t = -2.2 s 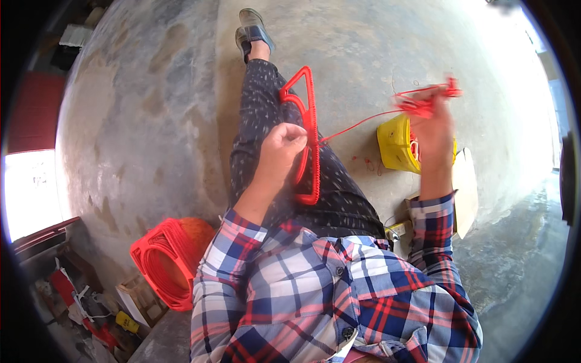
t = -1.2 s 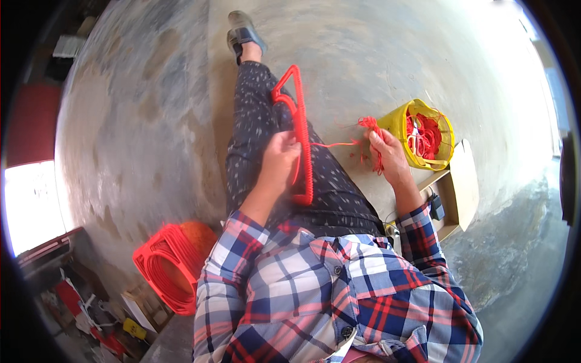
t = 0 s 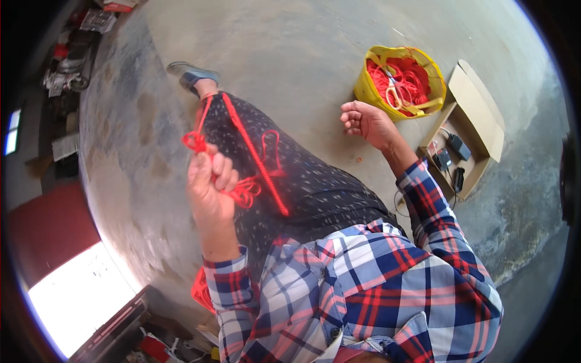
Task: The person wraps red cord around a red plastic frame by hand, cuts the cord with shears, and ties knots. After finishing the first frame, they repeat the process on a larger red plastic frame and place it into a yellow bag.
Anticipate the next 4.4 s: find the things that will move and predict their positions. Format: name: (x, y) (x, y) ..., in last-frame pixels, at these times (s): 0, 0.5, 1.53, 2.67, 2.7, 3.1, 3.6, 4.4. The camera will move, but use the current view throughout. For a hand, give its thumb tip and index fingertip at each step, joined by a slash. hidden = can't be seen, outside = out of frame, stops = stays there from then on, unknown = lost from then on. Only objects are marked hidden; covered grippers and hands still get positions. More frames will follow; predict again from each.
red cord bundle: (218, 170) (233, 180) (211, 195) (195, 235) (198, 236) (203, 240) (287, 225) (264, 202)
shears with cream handles: (391, 89) (391, 89) (408, 85) (288, 180) (288, 181) (272, 189) (258, 194) (388, 85)
left hand: (203, 155)/(211, 145) (235, 164)/(235, 157) (214, 191)/(214, 205) (181, 234)/(192, 248) (184, 234)/(195, 249) (204, 239)/(208, 247) (297, 235)/(285, 238) (262, 214)/(264, 193)
right hand: (356, 104)/(345, 109) (371, 121)/(369, 122) (405, 93)/(406, 88) (286, 185)/(293, 201) (287, 187)/(295, 203) (271, 186)/(290, 210) (257, 180)/(269, 206) (389, 92)/(398, 96)

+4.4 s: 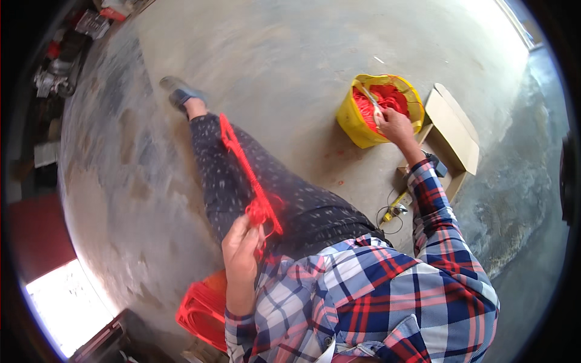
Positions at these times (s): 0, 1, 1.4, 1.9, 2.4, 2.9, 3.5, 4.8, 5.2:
red cord bundle: (258, 216) (252, 203) (268, 196) (281, 204) (279, 199) (246, 191) (265, 182) (282, 166) (337, 143)
shears with cream handles: (375, 106) (365, 135) stops
left hand: (256, 228)/(257, 207) (246, 213)/(241, 207) (249, 206)/(246, 207) (264, 209)/(262, 210) (261, 206)/(259, 205) (228, 195)/(227, 196) (259, 188)/(264, 190) (125, 234)/(130, 237) (136, 257)/(138, 258)
right hand: (376, 113)/(383, 116) (256, 196)/(260, 194) (286, 186)/(292, 185) (294, 202)/(294, 195) (296, 197)/(298, 197) (334, 170)/(342, 180) (273, 184)/(269, 174) (286, 147)/(290, 156) (343, 101)/(344, 114)

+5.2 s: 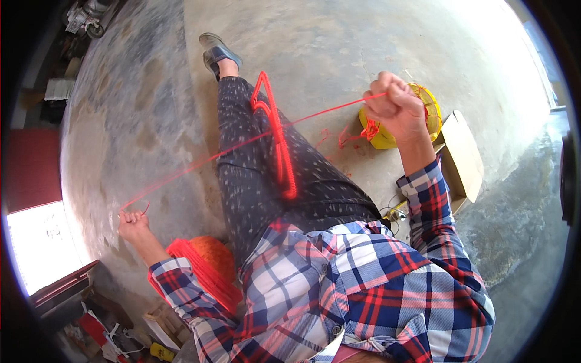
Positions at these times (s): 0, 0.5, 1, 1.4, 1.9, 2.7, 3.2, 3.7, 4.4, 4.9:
red cord bundle: (365, 127) (385, 110) (328, 143) (315, 157) (295, 142) (274, 144) (266, 165) (233, 167) (279, 163) (231, 150)
left hand: (119, 213)/(121, 214) (134, 229)/(135, 229) (219, 160)/(220, 156) (297, 148)/(292, 146) (251, 143)/(250, 144) (196, 164)/(203, 163) (245, 181)/(251, 188) (152, 165)/(167, 159) (244, 167)/(257, 176) (141, 183)/(147, 186)
right hand: (385, 85)/(383, 96) (394, 86)/(388, 83) (337, 107)/(310, 119) (319, 126)/(297, 132) (391, 99)/(387, 98) (372, 114)/(377, 104) (301, 131)/(310, 145) (289, 176)/(298, 182) (296, 150)/(303, 151) (377, 98)/(386, 104)

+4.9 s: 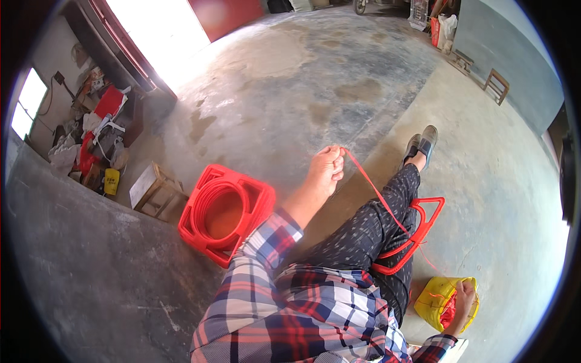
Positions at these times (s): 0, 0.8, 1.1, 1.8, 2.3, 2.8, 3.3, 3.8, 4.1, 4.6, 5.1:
red cord bundle: (390, 211) (435, 272) (440, 268) (436, 270) (421, 264) (415, 265) (421, 257) (419, 255) (414, 256) (412, 257) (420, 248)
left hand: (337, 145)/(337, 151) (234, 145)/(230, 145) (292, 144)/(292, 137) (425, 260)/(425, 260) (419, 257)/(420, 258) (418, 257)/(418, 258) (425, 244)/(422, 249) (421, 231)/(417, 234) (421, 241)/(418, 239) (420, 237)/(419, 235) (414, 205)/(411, 210)
right hand: (460, 282)/(459, 290) (473, 281)/(471, 282) (478, 266)/(477, 265) (466, 267)/(465, 265) (428, 263)/(429, 263) (424, 262)/(424, 263) (429, 259)/(428, 260) (428, 261)/(426, 263) (427, 255)/(422, 260) (419, 257)/(417, 261) (442, 262)/(435, 264)

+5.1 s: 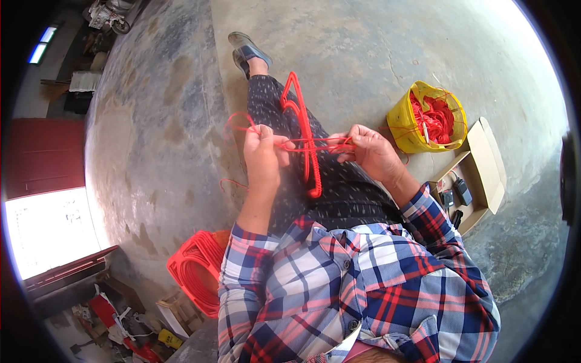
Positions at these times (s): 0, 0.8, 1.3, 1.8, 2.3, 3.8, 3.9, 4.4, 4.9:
red cord bundle: (318, 145) (328, 145) (274, 169) (349, 153) (333, 144) (315, 171) (318, 178) (344, 172) (331, 158)
left hand: (265, 125)/(270, 130) (195, 161)/(190, 158) (321, 169)/(320, 165) (231, 189)/(230, 189) (273, 181)/(275, 184) (303, 162)/(309, 146) (311, 164)/(309, 147) (335, 188)/(332, 171) (328, 180)/(330, 159)
right hand: (355, 127)/(352, 137) (460, 105)/(462, 108) (319, 174)/(313, 161) (422, 111)/(422, 104) (376, 113)/(377, 124) (328, 177)/(336, 185) (329, 182)/(337, 189) (347, 160)/(351, 170) (336, 173)/(343, 178)

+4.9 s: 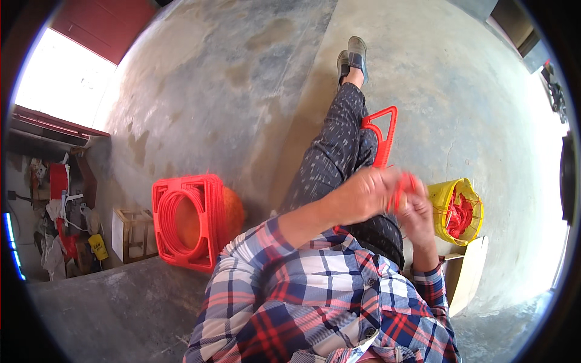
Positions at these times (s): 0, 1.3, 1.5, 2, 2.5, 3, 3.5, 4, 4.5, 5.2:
red cord bundle: (402, 191) (368, 181) (366, 239) (379, 173) (366, 204) (367, 226) (362, 176) (363, 190) (359, 191) (419, 203)
left hand: (399, 205)/(407, 191) (380, 202)/(392, 185) (365, 243)/(378, 234) (374, 200)/(388, 193) (388, 215)/(398, 199) (364, 233)/(379, 220) (364, 238)/(376, 231) (374, 190)/(377, 183) (366, 182)/(376, 185) (380, 187)/(387, 168)
right hand: (394, 204)/(393, 212) (378, 208)/(377, 215) (381, 206)/(378, 216) (381, 216)/(376, 219) (384, 213)/(378, 218) (379, 210)/(375, 215) (364, 218)/(362, 222) (367, 212)/(369, 213) (357, 213)/(367, 190) (416, 213)/(418, 208)

